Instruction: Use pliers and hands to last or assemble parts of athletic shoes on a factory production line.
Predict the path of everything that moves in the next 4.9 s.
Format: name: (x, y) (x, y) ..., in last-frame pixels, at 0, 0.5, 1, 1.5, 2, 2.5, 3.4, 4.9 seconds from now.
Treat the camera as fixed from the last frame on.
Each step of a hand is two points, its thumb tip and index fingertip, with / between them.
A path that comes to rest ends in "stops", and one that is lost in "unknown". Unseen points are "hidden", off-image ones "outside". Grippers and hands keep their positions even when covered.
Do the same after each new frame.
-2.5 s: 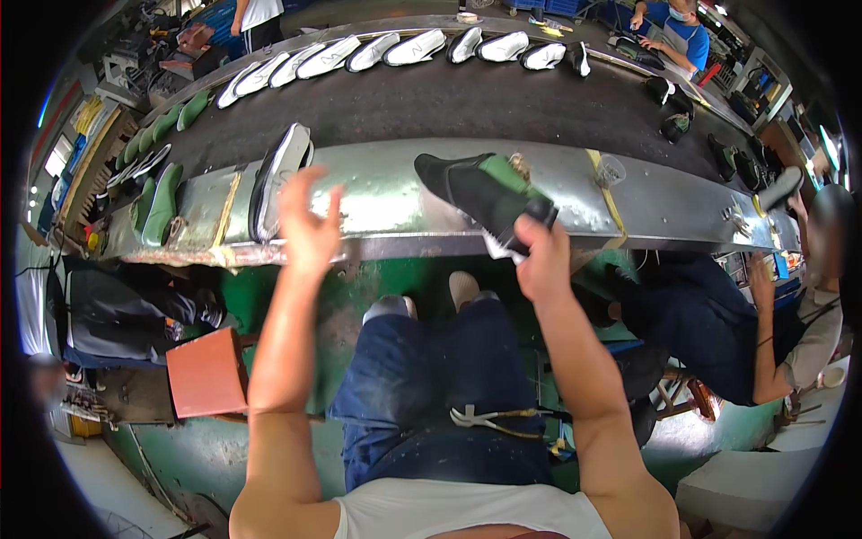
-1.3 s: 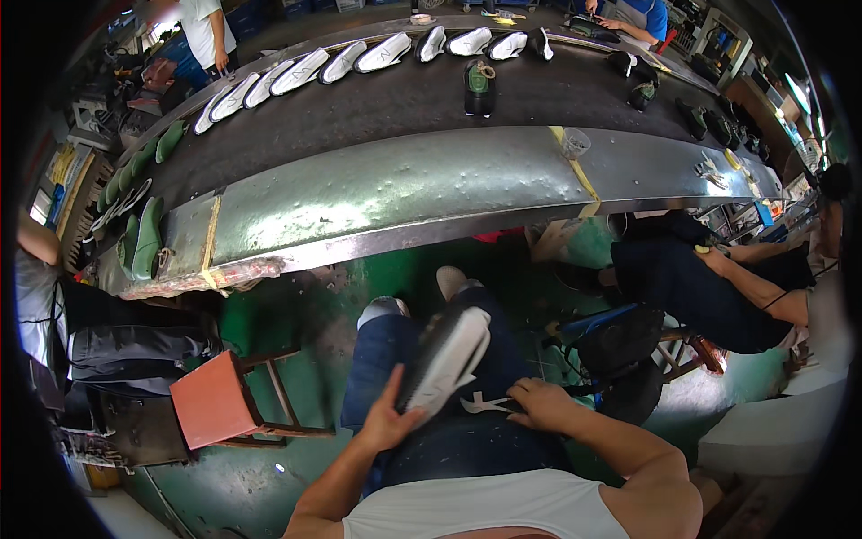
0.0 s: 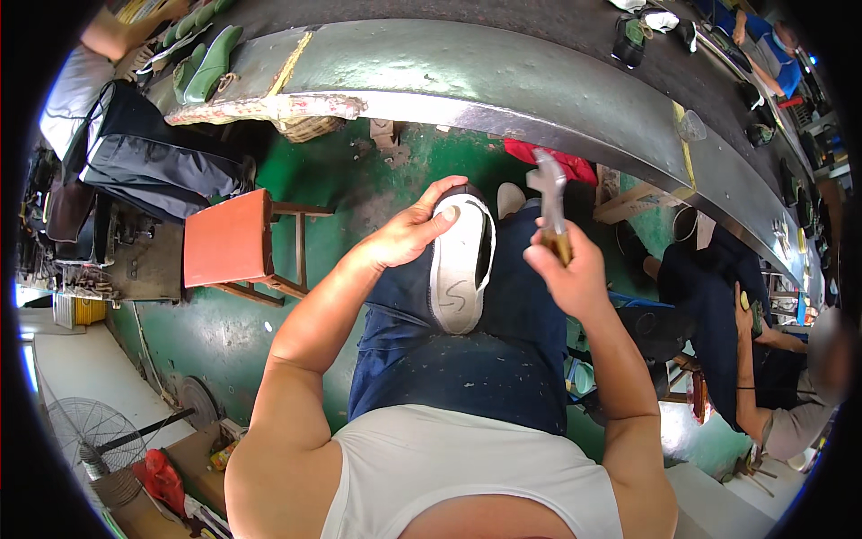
black shoe with white insole marked S: (459, 261) (476, 257) (476, 253) (481, 247) (473, 258) (481, 227) (513, 294) (515, 228)
metal lasting pliers with yellowish handles: (554, 216) (484, 155) (478, 148) (541, 206) (512, 235) (517, 326) hidden (519, 318)
left hand: (458, 214)/(467, 181) (461, 238)/(487, 188) (461, 215)/(473, 183) (494, 211)/(493, 179) (472, 208)/(478, 183) (472, 200)/(468, 155) (490, 249)/(522, 256) (496, 216)/(507, 207)
right hand: (530, 246)/(540, 220) (502, 193)/(494, 174) (491, 186)/(497, 167) (539, 240)/(535, 234) (511, 269)/(509, 262) (533, 321)/(526, 297) (529, 286)/(502, 289) (521, 256)/(534, 191)

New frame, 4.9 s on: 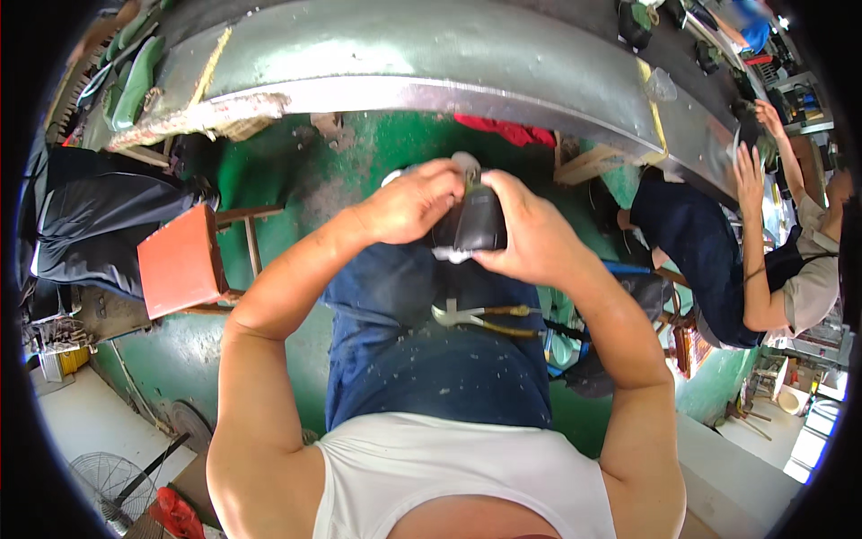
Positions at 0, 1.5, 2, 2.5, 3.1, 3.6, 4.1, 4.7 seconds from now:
black shoe with white insole marked S: (470, 220) (465, 255) (471, 255) (470, 252) (471, 255) (474, 256) (475, 256) (481, 234)
metal lasting pliers with yellowish handles: (485, 318) (510, 330) (497, 283) (475, 282) (482, 280) (515, 258) (510, 244) (538, 278)
left hand: (450, 204)/(460, 193) (447, 252)/(465, 246) (450, 277)/(461, 241) (450, 297)/(453, 236) (441, 231)/(448, 232) (466, 257)/(480, 225) (457, 267)/(447, 226) (457, 249)/(455, 173)
right hand: (481, 249)/(489, 175) (539, 349)/(532, 324) (525, 307)/(519, 270) (496, 309)/(494, 297) (494, 308)/(496, 283) (523, 279)/(527, 268) (513, 263)/(519, 262) (526, 302)/(520, 297)

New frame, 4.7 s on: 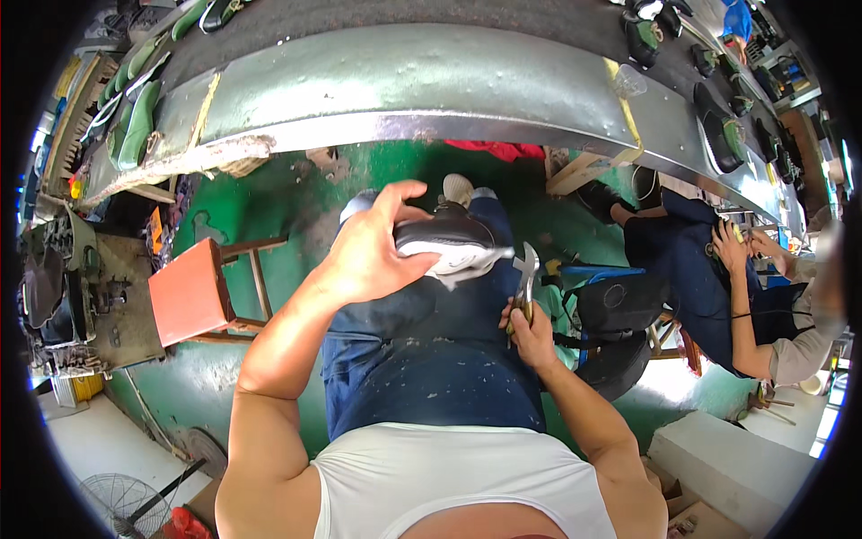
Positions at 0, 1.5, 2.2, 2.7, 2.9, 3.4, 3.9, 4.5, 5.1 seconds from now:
black shoe with white insole marked S: (450, 245) (459, 264) (457, 264) (454, 266) (453, 266) (454, 265) (462, 270) (466, 271) (453, 266)
metal lasting pliers with yellowish handles: (525, 286) (487, 251) (483, 284) (519, 244) (488, 229) (482, 294) (495, 314) (493, 336) (502, 278)
left hand: (429, 261)/(420, 190) (441, 222)/(447, 232) (466, 231)/(464, 227) (474, 237)/(454, 228) (475, 245)/(458, 232) (475, 239)/(457, 228) (469, 277)/(453, 230) (452, 310)/(432, 253) (449, 305)/(424, 253)
right hand: (514, 310)/(508, 306) (508, 276)/(517, 277) (479, 291)/(469, 297) (523, 269)/(522, 276) (504, 247)/(511, 261) (505, 313)/(502, 296) (506, 333)/(511, 326) (512, 355)/(513, 357) (506, 284)/(502, 302)

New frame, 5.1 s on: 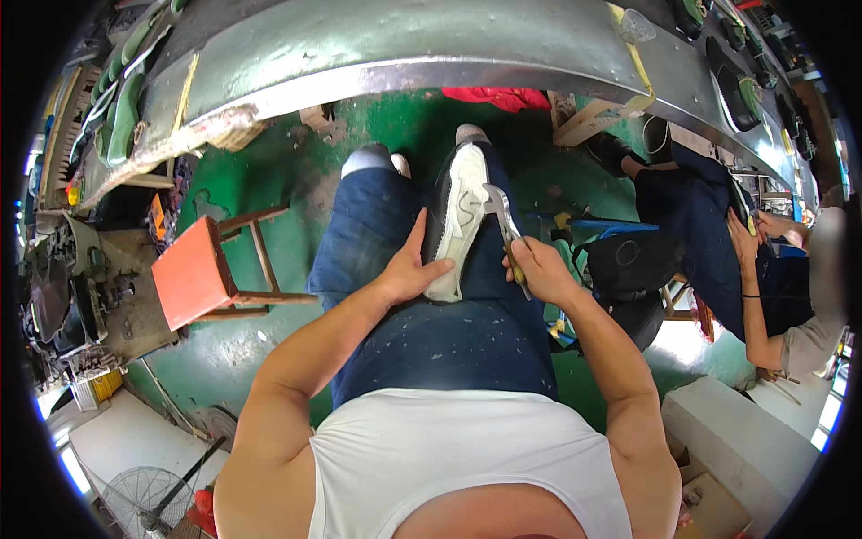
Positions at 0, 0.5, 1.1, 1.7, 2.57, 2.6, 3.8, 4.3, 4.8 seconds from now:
black shoe with white insole marked S: (455, 221) (450, 219) (422, 101) (434, 86) outside outside (691, 15) stops
black shoe with white insole marked N: hidden hidden hidden hidden outside outside outside (349, 12) (380, 79)
black shoe with white insole marked N: hidden hidden hidden hidden outside outside outside (264, 2) (275, 37)
metal lasting pliers with yellowish handles: (508, 232) (522, 251) (500, 290) (500, 290) (500, 290) (500, 290) (500, 290) (480, 280) (537, 247)
left hand: (452, 263)/(423, 208) (440, 250)/(427, 199) (368, 77)/(448, 73) (390, 75)/(449, 62) outside outside outside (337, 53)/(306, 10) outside
right hand: (512, 239)/(508, 258) (516, 266)/(515, 282) (501, 249)/(514, 209) (416, 147)/(434, 70) outside outside (686, 21)/(700, 21) (497, 296)/(503, 271) (537, 289)/(530, 261)

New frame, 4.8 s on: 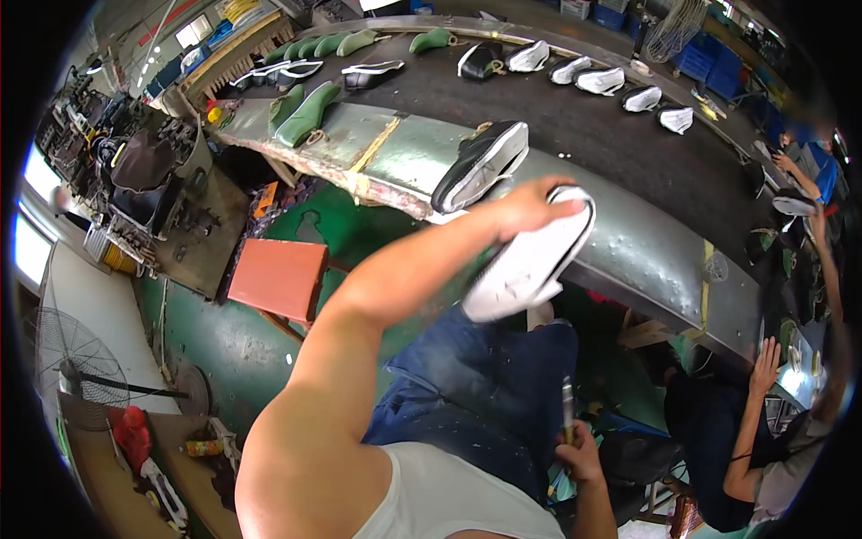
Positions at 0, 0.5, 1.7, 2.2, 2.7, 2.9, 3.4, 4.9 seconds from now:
black shoe with white insole marked N: (531, 256) (497, 372) (501, 376) (492, 370) (505, 370) (518, 406) (512, 418) (524, 386)
metal lasting pliers with yellowish handles: (568, 418) (536, 390) (533, 381) (524, 362) (552, 416) (579, 380) (544, 482) (534, 404)
left hand: (582, 213)/(570, 187) (506, 336)/(522, 311) (514, 341)/(522, 314) (499, 332)/(506, 310) (507, 359)/(516, 329) (502, 436)/(525, 407) (486, 471)/(505, 446) (495, 406)/(505, 365)
right hand: (555, 448)/(558, 426) (523, 421)/(522, 404) (527, 403)/(517, 395) (525, 384)/(532, 372) (542, 439)/(544, 416) (541, 409)/(554, 386) (507, 450)/(530, 437) (542, 425)/(548, 407)

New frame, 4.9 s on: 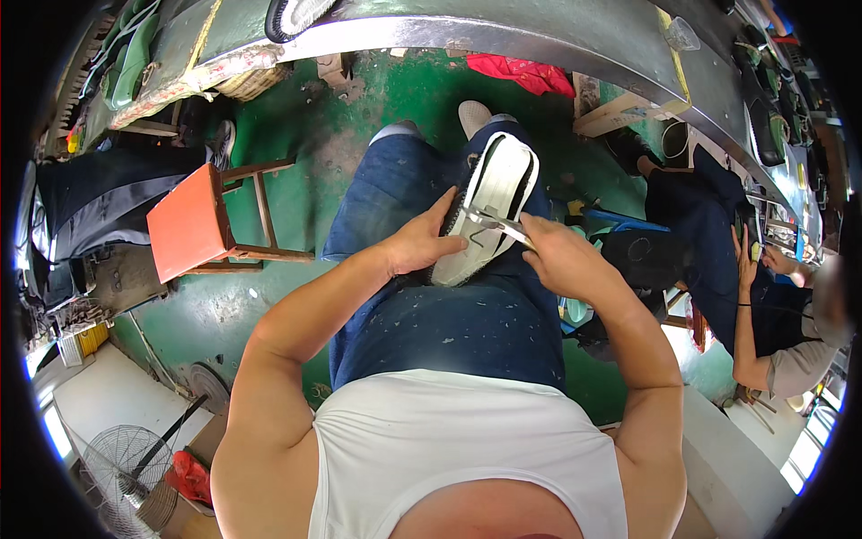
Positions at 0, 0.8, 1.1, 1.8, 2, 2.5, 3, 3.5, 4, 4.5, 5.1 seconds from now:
black shoe with white insole marked N: (485, 209) (485, 206) (490, 206) (483, 212) (482, 205) (477, 158) (477, 195) stops
metal lasting pliers with yellowish handles: (506, 228) (507, 227) (523, 213) (534, 203) (533, 209) (561, 218) (510, 222) (492, 216) (507, 200) (525, 182) (495, 201)
left hand: (461, 244)/(454, 190) (459, 200)/(458, 181) (475, 217)/(484, 181) (478, 238)/(492, 199) (456, 246)/(441, 194) (490, 161)/(477, 100) (449, 206)/(450, 195) (457, 190)/(460, 173) (469, 196)/(450, 160) (468, 194)/(478, 163) (468, 226)/(446, 175)
right hand: (527, 252)/(526, 226) (526, 262)/(531, 239) (537, 243)/(544, 231) (527, 209)/(532, 226) (528, 233)/(530, 241) (545, 252)/(545, 233) (524, 248)/(522, 220) (500, 246)/(507, 240) (513, 230)/(510, 226) (521, 201)/(517, 214) (503, 217)/(516, 221)

